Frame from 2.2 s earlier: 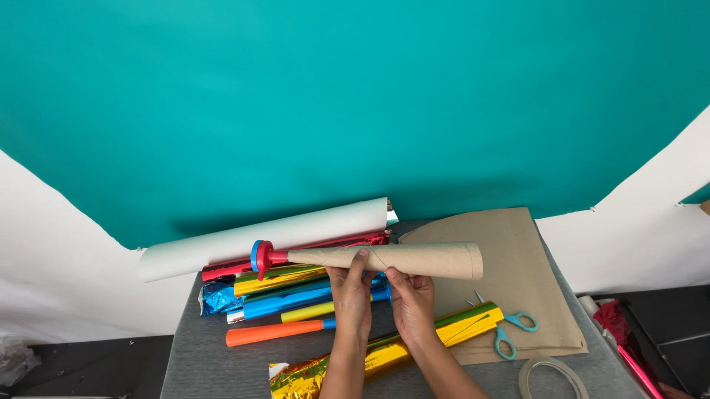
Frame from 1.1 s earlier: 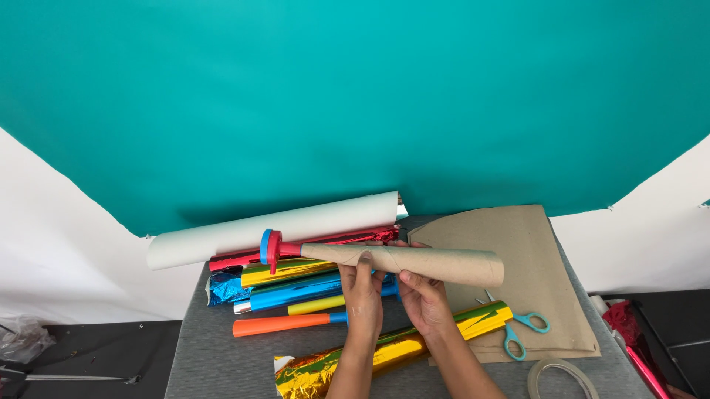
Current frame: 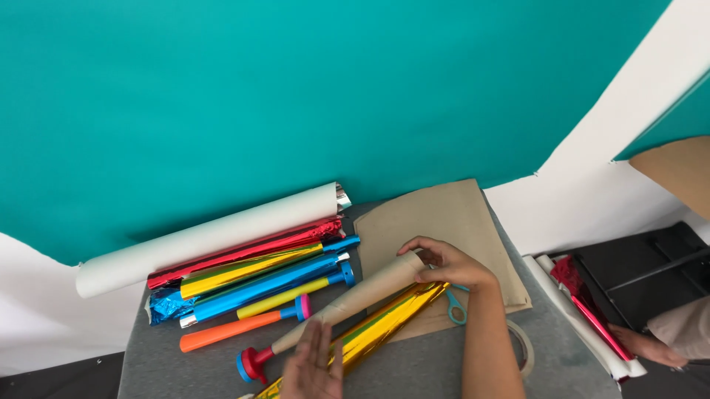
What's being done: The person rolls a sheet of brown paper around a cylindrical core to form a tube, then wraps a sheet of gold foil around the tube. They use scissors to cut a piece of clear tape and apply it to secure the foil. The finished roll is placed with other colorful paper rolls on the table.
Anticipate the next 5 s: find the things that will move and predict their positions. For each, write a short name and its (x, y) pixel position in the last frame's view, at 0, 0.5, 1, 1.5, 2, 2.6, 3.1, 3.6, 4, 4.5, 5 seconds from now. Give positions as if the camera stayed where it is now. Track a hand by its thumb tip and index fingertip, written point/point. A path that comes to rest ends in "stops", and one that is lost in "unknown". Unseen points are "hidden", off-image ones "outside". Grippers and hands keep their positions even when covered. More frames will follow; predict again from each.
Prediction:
roll of clear tape: (514, 348) (502, 348) (392, 305) (326, 287) (320, 270) (332, 295) (339, 308) (348, 333) (342, 320) (338, 317) (323, 299)
left hand: (309, 328)/(320, 322) (365, 351)/(377, 335) (366, 314)/(370, 304) (335, 299)/(343, 289) (336, 274)/(321, 248) (349, 285)/(345, 261) (347, 291)/(351, 278) (353, 294)/(359, 263) (335, 296)/(344, 256) (342, 293)/(337, 255) (333, 286)/(305, 253)
right hand: (415, 279)/(400, 256) (511, 333)/(513, 317) (403, 284)/(400, 271) (339, 284)/(331, 271) (335, 260)/(331, 260) (349, 265)/(342, 260) (351, 264)/(344, 260) (361, 256)/(350, 246) (463, 297)/(472, 281) (464, 295)/(462, 286) (382, 377)/(389, 376)

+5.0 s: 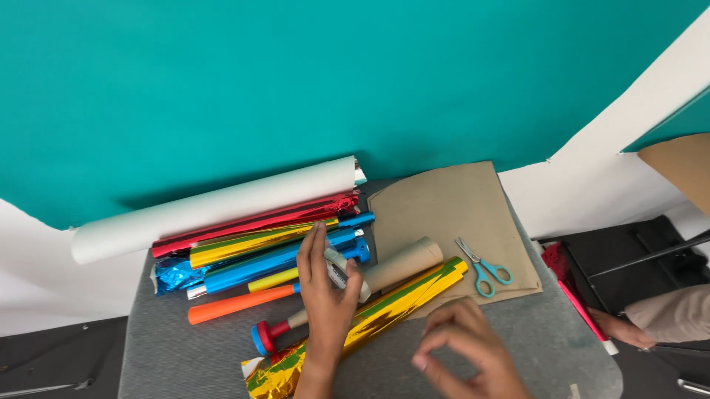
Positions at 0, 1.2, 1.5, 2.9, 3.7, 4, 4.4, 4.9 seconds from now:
roll of clear tape: (347, 275) (361, 281) (361, 283) (368, 306) (372, 304) stops
teal-handled scissors: (479, 267) (479, 267) (479, 267) (404, 251) (408, 251) stops
left hand: (351, 262)/(325, 226) (355, 259)/(337, 226) (354, 258)/(336, 224) (377, 277)/(374, 238) (382, 279)/(376, 238) (385, 283)/(380, 239) (385, 283)/(379, 240) (390, 291)/(381, 238)
right hand: (407, 356)/(413, 355) (612, 352)/(602, 360) (532, 309)/(530, 302) (416, 271)/(412, 260) (419, 273)/(417, 260) (422, 272)/(418, 258) (416, 275)/(414, 260) (422, 276)/(417, 259)

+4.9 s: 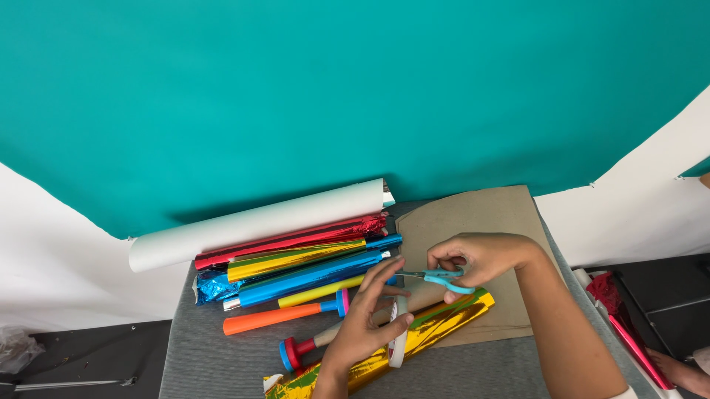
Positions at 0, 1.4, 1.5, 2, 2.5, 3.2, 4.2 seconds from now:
roll of clear tape: (397, 331) (392, 330) (391, 326) (365, 297) (358, 296) (379, 305) (409, 337)
teal-handled scissors: (434, 277) (485, 280) stops
cut piece of clear tape: (398, 269) (395, 262) (396, 267) (364, 364) (366, 357) hidden (380, 373)
left hand: (412, 316)/(404, 262) (409, 315)/(377, 252) (406, 310)/(372, 250) (381, 287)/(336, 252) (379, 284)/(332, 258) (404, 299)/(347, 264) (419, 311)/(411, 303)
right hand: (446, 302)/(441, 284) (400, 269)/(400, 268) (402, 278)/(404, 279) (362, 355)/(370, 356) (364, 350)/(388, 357) (414, 310)/(415, 323) (410, 280)/(410, 280)

